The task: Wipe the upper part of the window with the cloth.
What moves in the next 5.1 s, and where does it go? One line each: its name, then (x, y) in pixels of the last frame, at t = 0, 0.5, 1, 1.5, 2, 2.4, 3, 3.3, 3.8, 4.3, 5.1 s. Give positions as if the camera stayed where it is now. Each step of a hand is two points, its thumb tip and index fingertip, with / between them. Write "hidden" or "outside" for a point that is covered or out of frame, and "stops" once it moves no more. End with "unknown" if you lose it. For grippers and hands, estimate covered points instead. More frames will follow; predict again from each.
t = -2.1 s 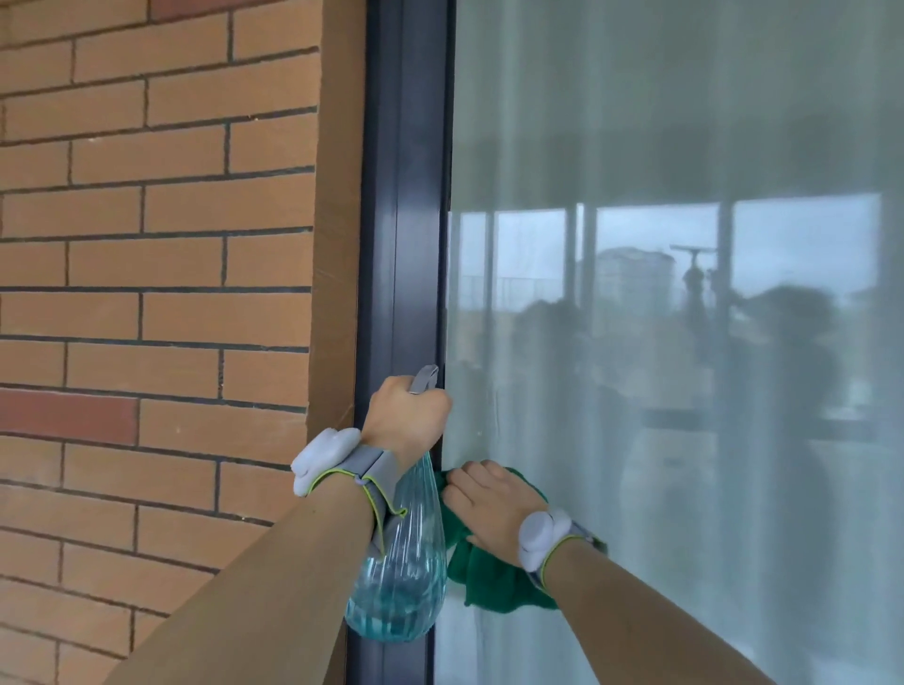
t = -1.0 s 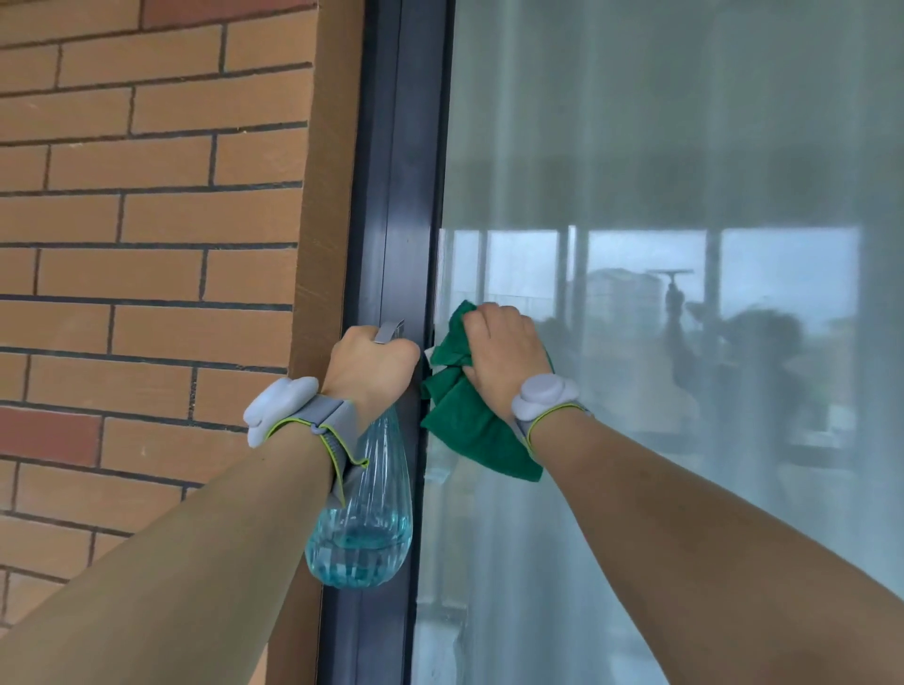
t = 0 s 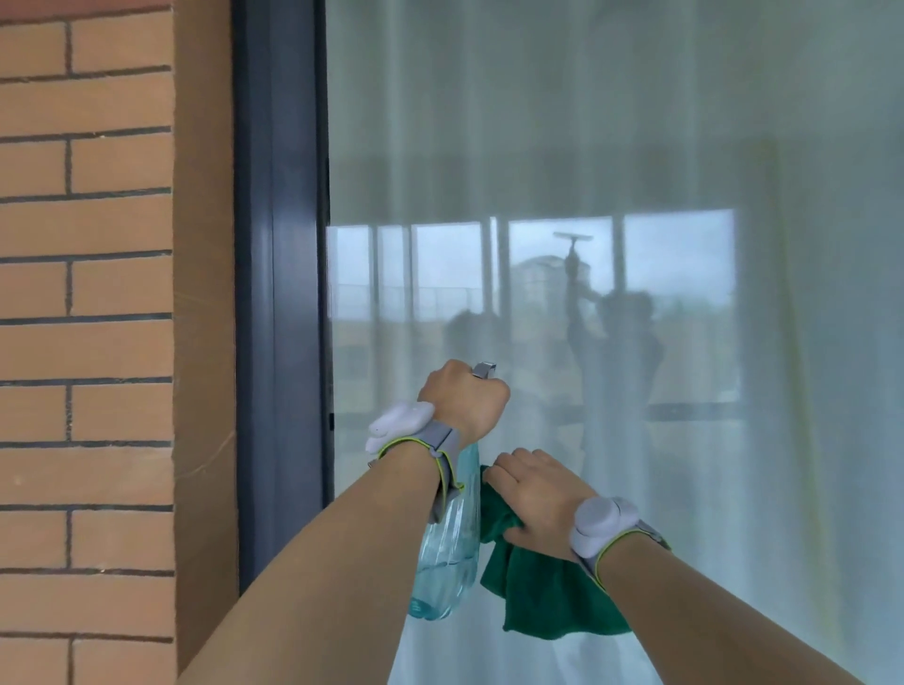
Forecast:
clear teal spray bottle: (451, 544) (382, 512) (374, 523) (365, 522) (379, 527) (476, 518) (617, 538) (569, 512) (539, 482) (535, 470) (705, 495)
green cloth: (541, 569) (481, 473) (476, 483) (480, 436) (502, 431) (587, 524) (687, 541) (626, 513) (621, 371) (581, 392) (778, 483)
left hand: (486, 395)/(486, 402) (407, 363)/(395, 358) (401, 378)/(399, 377) (387, 376)/(389, 373) (399, 388)/(389, 381) (497, 373)/(485, 367) (621, 377)/(622, 390) (567, 361)/(559, 364) (543, 344)/(533, 340) (538, 329)/(537, 326) (685, 351)/(696, 350)
right hand: (508, 539)/(494, 492) (473, 448)/(451, 406) (466, 455)/(447, 409) (472, 407)/(461, 360) (490, 395)/(481, 350) (559, 494)/(537, 449) (645, 507)/(620, 455) (600, 489)/(576, 443) (625, 336)/(632, 289) (581, 353)/(580, 310) (735, 446)/(712, 404)

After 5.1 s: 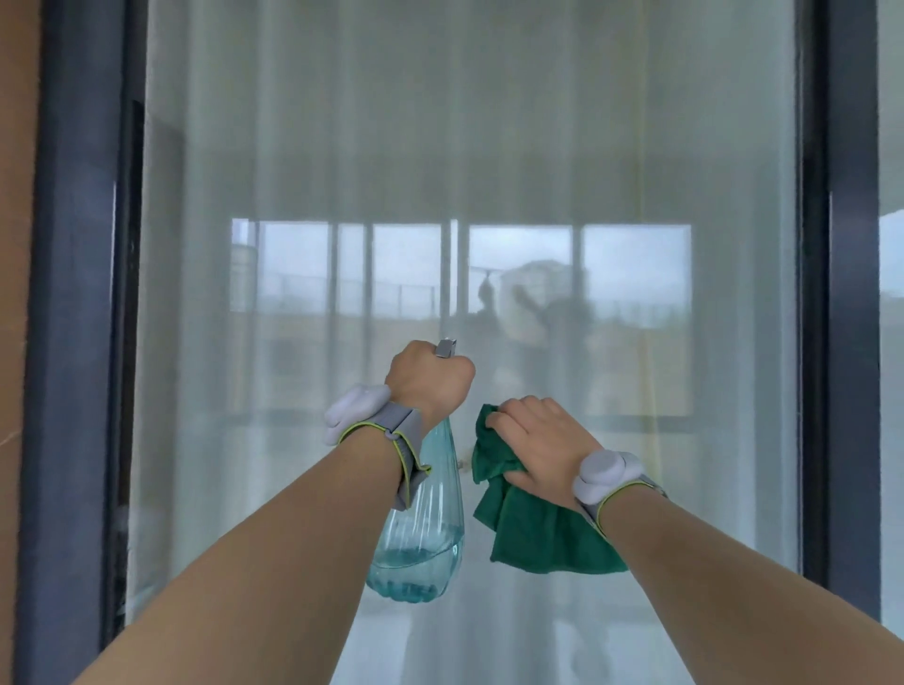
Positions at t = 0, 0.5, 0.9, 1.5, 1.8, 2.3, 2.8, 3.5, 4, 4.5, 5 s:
clear teal spray bottle: (425, 520) (519, 545) (464, 534) (403, 509) (434, 491) (512, 496) (659, 549) (600, 583) (609, 556) (591, 558) (685, 568)
green cloth: (537, 508) (592, 543) (539, 501) (499, 458) (528, 371) (592, 403) (727, 563) (649, 485) (635, 445) (651, 418) (731, 572)
left hand: (446, 373)/(439, 373) (536, 392)/(534, 392) (468, 390)/(463, 386) (427, 369)/(419, 370) (448, 356)/(438, 353) (517, 357)/(513, 353) (649, 400)/(653, 402) (586, 424)/(585, 429) (589, 407)/(596, 412) (575, 402)/(580, 402) (667, 412)/(677, 413)
right hand: (507, 469)/(493, 426) (555, 502)/(537, 449) (519, 477)/(498, 432) (491, 424)/(487, 375) (538, 330)/(553, 288) (599, 362)/(614, 319) (685, 516)/(676, 467) (631, 452)/(619, 407) (628, 397)/(632, 356) (658, 369)/(670, 329) (690, 531)/(671, 477)

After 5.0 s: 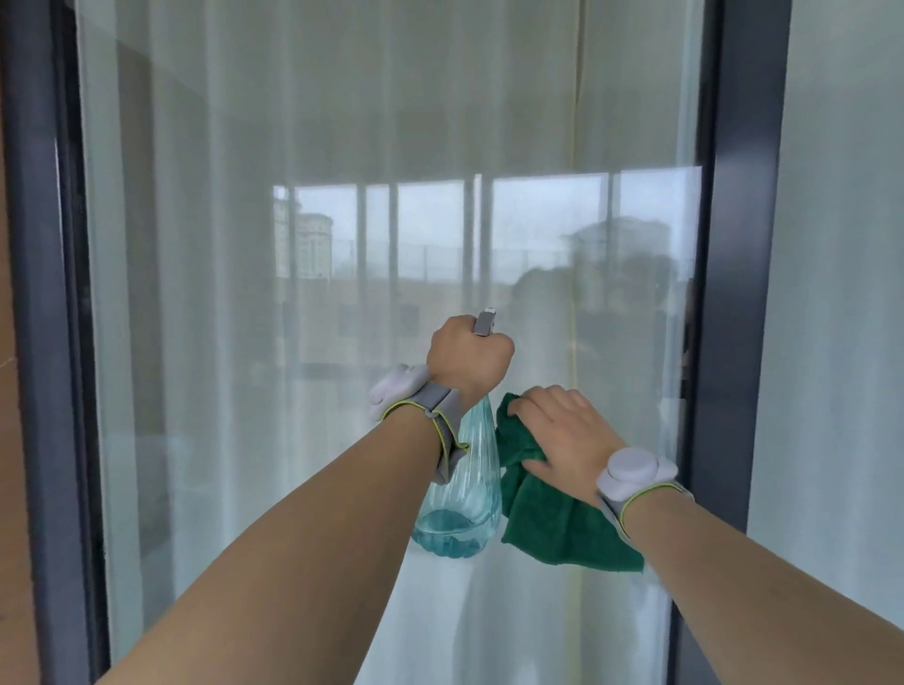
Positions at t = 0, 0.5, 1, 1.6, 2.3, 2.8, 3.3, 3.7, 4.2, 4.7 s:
clear teal spray bottle: (465, 487) (556, 521) (506, 496) (439, 517) (274, 571) outside (31, 676) (2, 560) outside outside
green cloth: (554, 504) (628, 534) (591, 392) (549, 389) (421, 472) (300, 683) (153, 631) (102, 538) (119, 546) (116, 456)
left hand: (487, 346)/(475, 344) (589, 375)/(580, 371) (535, 352)/(520, 348) (465, 376)/(449, 374) (315, 435)/(300, 438) (226, 562)/(223, 567) (96, 542)/(99, 544) (58, 445)/(65, 448) (72, 428)/(55, 430) (41, 414)/(29, 419)
right hand: (528, 465)/(513, 413) (594, 494)/(581, 433) (588, 352)/(588, 302) (550, 348)/(554, 300) (414, 433)/(412, 385) (290, 653)/(285, 599) (152, 605)/(141, 560) (104, 515)/(96, 470) (120, 530)/(115, 487) (133, 423)/(112, 397)

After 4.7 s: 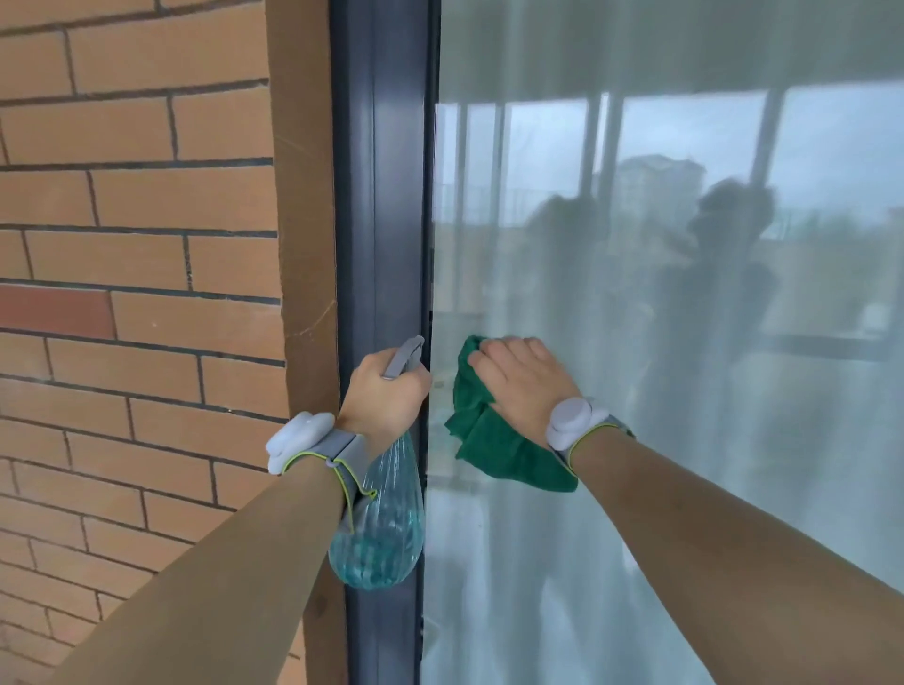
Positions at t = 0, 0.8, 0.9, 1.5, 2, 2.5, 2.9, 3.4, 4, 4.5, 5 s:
clear teal spray bottle: (384, 516) (386, 532) (397, 534) (561, 592) (490, 567) (481, 583) (483, 564) (508, 569) (450, 538) (466, 565) (510, 600)
green cloth: (497, 431) (529, 473) (555, 535) (655, 597) (587, 502) (562, 461) (615, 413) (609, 491) (548, 455) (588, 486) (648, 597)
left hand: (417, 376)/(411, 383) (416, 384)/(405, 397) (433, 381)/(424, 396) (595, 437)/(580, 437) (516, 424)/(514, 434) (502, 437)/(493, 448) (501, 422)/(491, 432) (526, 426)/(522, 431) (472, 398)/(471, 404) (495, 424)/(486, 433) (542, 456)/(537, 464)
right hand: (501, 388)/(480, 355) (527, 443)/(519, 389) (542, 504)/(527, 451) (634, 552)/(621, 501) (580, 466)/(555, 434) (562, 432)/(563, 382) (627, 378)/(634, 328) (610, 461)/(604, 408) (550, 424)/(546, 374) (592, 444)/(599, 394) (624, 533)/(611, 475)

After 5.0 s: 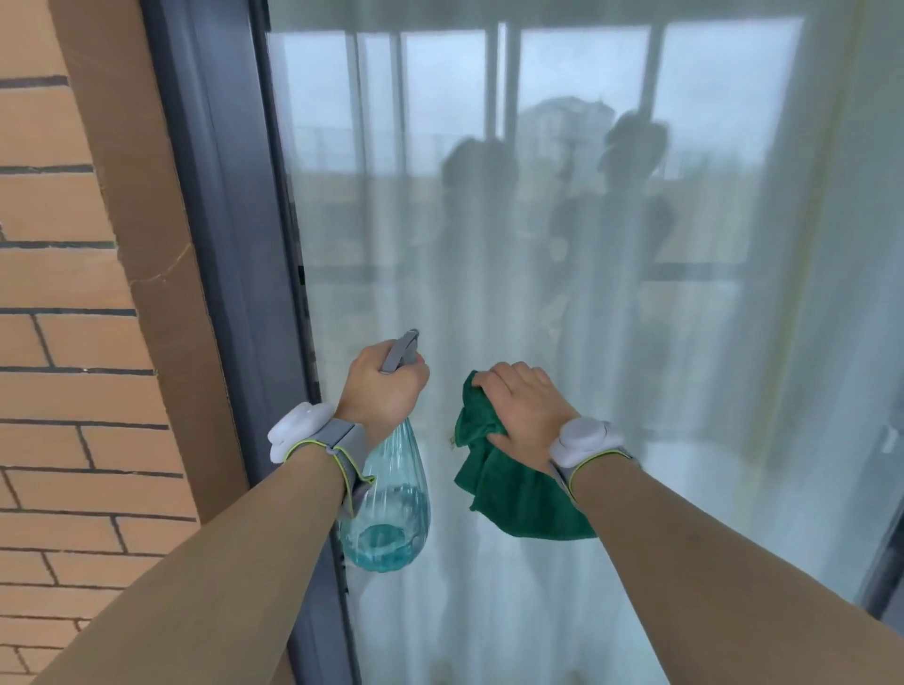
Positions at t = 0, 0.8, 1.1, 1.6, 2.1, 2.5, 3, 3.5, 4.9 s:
clear teal spray bottle: (388, 497) (576, 468) (560, 453) (514, 455) (559, 481) (586, 513) (618, 556) (769, 512) (736, 472)
green cloth: (508, 476) (619, 487) (575, 440) (572, 355) (607, 360) (628, 409) (699, 540) (780, 526) (746, 354)
left hand: (411, 373)/(408, 381) (578, 333)/(580, 334) (551, 325)/(554, 330) (510, 327)/(508, 333) (556, 355)/(562, 361) (563, 381)/(570, 386) (599, 419)/(606, 426) (757, 375)/(754, 381) (713, 340)/(708, 348)
right hand: (490, 430)/(478, 383) (588, 464)/(573, 417) (554, 398)/(534, 375) (568, 322)/(572, 270) (613, 332)/(633, 280) (622, 372)/(631, 327) (652, 476)/(635, 437) (732, 471)/(708, 436) (747, 320)/(758, 275)

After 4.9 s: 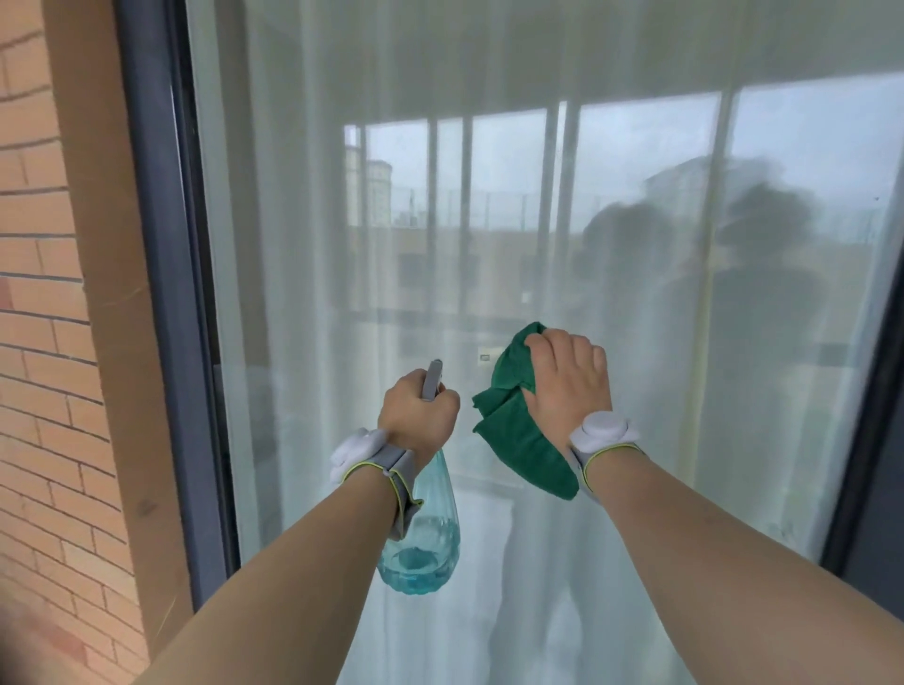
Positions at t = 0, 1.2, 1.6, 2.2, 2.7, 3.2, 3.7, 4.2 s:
clear teal spray bottle: (425, 523) (494, 601) (519, 611) (703, 576) (613, 548) (579, 524) (572, 535) (608, 525)
green cloth: (520, 419) (599, 609) (646, 656) (768, 628) (681, 541) (706, 386) (687, 450) (757, 412)
left hand: (444, 396)/(438, 403) (513, 475)/(506, 480) (541, 488)/(539, 491) (723, 416)/(725, 426) (617, 403)/(619, 411) (592, 387)/(584, 393) (596, 398)/(588, 401) (625, 392)/(615, 396)
right hand: (532, 387)/(534, 344) (578, 564)/(568, 517) (606, 577)/(596, 532) (726, 579)/(706, 526) (669, 497)/(642, 464) (722, 342)/(739, 290) (689, 404)/(695, 358) (775, 375)/(824, 330)

